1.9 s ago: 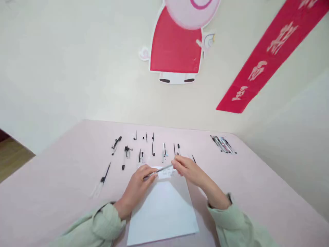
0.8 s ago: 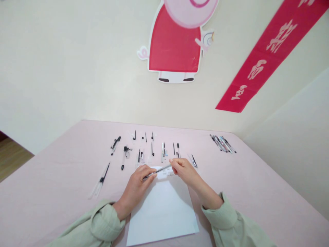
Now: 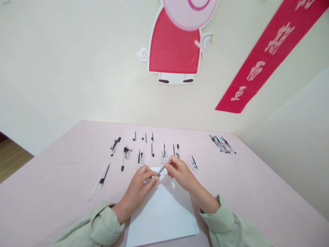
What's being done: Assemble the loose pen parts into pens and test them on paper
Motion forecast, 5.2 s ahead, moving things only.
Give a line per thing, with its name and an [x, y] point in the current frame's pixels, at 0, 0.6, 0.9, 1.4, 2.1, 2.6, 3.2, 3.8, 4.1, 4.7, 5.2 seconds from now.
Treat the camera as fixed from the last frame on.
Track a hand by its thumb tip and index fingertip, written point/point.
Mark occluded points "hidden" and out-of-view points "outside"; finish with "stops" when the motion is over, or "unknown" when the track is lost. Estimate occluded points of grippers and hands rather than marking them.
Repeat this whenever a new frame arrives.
assembled clear gel pen: [162, 169] [160, 174] [146, 164] [148, 167] [149, 167] [179, 179] [170, 169] stops
left hand: [159, 177]/[161, 178] [160, 180]/[160, 184] [150, 164]/[150, 170] [152, 165]/[148, 176] [152, 166]/[149, 176] [157, 176]/[157, 185] [155, 173]/[155, 173] [155, 174]/[153, 176] stops
right hand: [164, 164]/[167, 169] [159, 171]/[158, 172] [158, 182]/[152, 168] [158, 187]/[147, 184] [158, 186]/[147, 179] [164, 168]/[162, 173] [165, 165]/[164, 170] stops

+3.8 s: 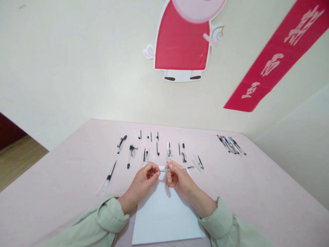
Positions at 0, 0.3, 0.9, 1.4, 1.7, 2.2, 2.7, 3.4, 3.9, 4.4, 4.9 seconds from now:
assembled clear gel pen: [176, 169] [176, 169] [176, 169] [176, 168] [177, 168] [191, 161] [185, 165] [178, 167] stops
left hand: [160, 173]/[159, 174] [160, 173]/[158, 175] [160, 173]/[158, 176] [160, 174]/[159, 174] [160, 171]/[158, 176] [163, 179]/[161, 184] [163, 189]/[169, 187] [161, 192]/[166, 186] stops
right hand: [169, 164]/[167, 170] [169, 164]/[167, 170] [170, 163]/[168, 170] [170, 163]/[168, 169] [170, 163]/[168, 168] [182, 155]/[182, 158] [174, 160]/[174, 160] [168, 167]/[170, 169] stops

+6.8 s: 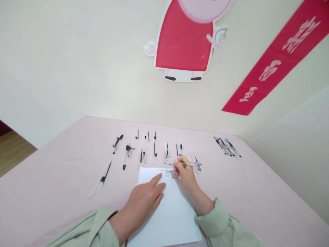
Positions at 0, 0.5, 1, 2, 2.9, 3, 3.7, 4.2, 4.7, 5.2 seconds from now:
assembled clear gel pen: [185, 164] [187, 162] [193, 162] [175, 169] [166, 169] [166, 169] [170, 166] [213, 147] [219, 151] [220, 143]
left hand: [158, 193]/[163, 188] [161, 193]/[165, 195] [164, 195]/[162, 202] [158, 178]/[157, 175] [156, 177]/[153, 182] [156, 177]/[154, 182] [158, 175]/[157, 180] [159, 177]/[158, 185] stops
right hand: [175, 160]/[177, 165] [180, 156]/[178, 161] [184, 154]/[181, 153] [164, 169]/[167, 174] [179, 155]/[168, 161] [180, 155]/[168, 161] [166, 170]/[161, 167] [214, 150]/[211, 151] [221, 162]/[217, 158] [220, 152]/[217, 151]

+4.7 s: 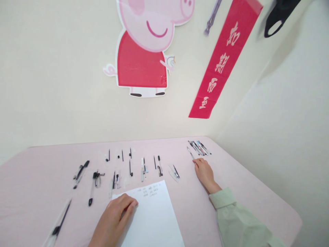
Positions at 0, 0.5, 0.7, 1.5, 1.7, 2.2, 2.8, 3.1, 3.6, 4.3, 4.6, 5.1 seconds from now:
assembled clear gel pen: [192, 155] [192, 147] stops
black ink refill: [176, 171] [176, 171] [176, 171] [176, 171] [176, 171] [176, 169] [148, 209] [148, 212] stops
clear pen barrel: [173, 171] [173, 171] [173, 171] [173, 171] [173, 171] [173, 171] [173, 171] [173, 171] [173, 170] [177, 164] [145, 206] [144, 203]
small black pen part: [176, 175] [176, 175] [176, 175] [176, 175] [176, 175] [176, 175] [176, 175] [176, 175] [176, 175] [176, 175] [176, 175] [170, 166]
left hand: [137, 203]/[136, 212] [137, 203]/[136, 212] [137, 203]/[136, 212] [136, 203]/[137, 211] [137, 203]/[136, 211] [137, 203]/[137, 211] [135, 201]/[137, 199] [136, 202]/[137, 203] [136, 202]/[137, 204] [135, 203]/[137, 204] [135, 203]/[137, 199] [135, 203]/[138, 203]
right hand: [197, 164]/[193, 161] [195, 155]/[193, 155] [195, 155]/[194, 155] [192, 156]/[189, 155] [179, 168]/[178, 169] [179, 171]/[179, 172] [151, 208]/[149, 206] [168, 179]/[167, 179] [179, 172]/[178, 171] [181, 165]/[180, 163] [151, 206]/[150, 204] [173, 166]/[173, 166]

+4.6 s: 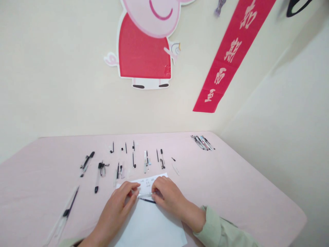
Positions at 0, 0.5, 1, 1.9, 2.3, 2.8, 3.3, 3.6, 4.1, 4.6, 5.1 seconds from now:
small black pen part: [173, 159] [173, 159] [164, 171] [156, 182] [141, 195] [136, 193] [135, 187] [135, 187] [136, 188] [137, 181] [141, 170]
left hand: [138, 193]/[140, 189] [138, 193]/[141, 193] [137, 193]/[141, 193] [136, 194]/[138, 193] [139, 196]/[141, 196] [136, 195]/[131, 198] [134, 190]/[134, 188] [135, 190]/[135, 190] [136, 191]/[135, 192] [136, 183]/[135, 184] [142, 173]/[145, 172]
right hand: [154, 196]/[153, 195] [176, 160]/[175, 159] [167, 173]/[165, 174] [161, 184]/[159, 183] [146, 196]/[144, 195] [155, 183]/[152, 182] [152, 182]/[149, 181] [149, 183]/[144, 184] [147, 183]/[145, 180] [151, 175]/[149, 169] [150, 160]/[145, 164]

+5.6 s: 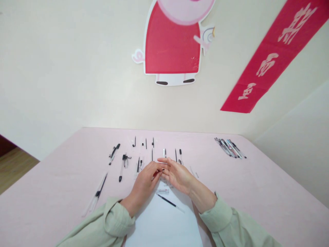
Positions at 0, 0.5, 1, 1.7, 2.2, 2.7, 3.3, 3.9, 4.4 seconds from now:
left hand: [160, 172]/[165, 172] [160, 170]/[161, 171] [158, 167]/[159, 169] [158, 169]/[159, 171] [159, 170]/[157, 168] [158, 170]/[159, 169] [159, 170]/[159, 170] [159, 171]/[160, 171] [160, 172]/[164, 169]
right hand: [167, 158]/[160, 161] [161, 169]/[162, 169] [164, 165]/[165, 165] [163, 166]/[164, 166] [161, 169]/[162, 168] [162, 168]/[163, 167] stops

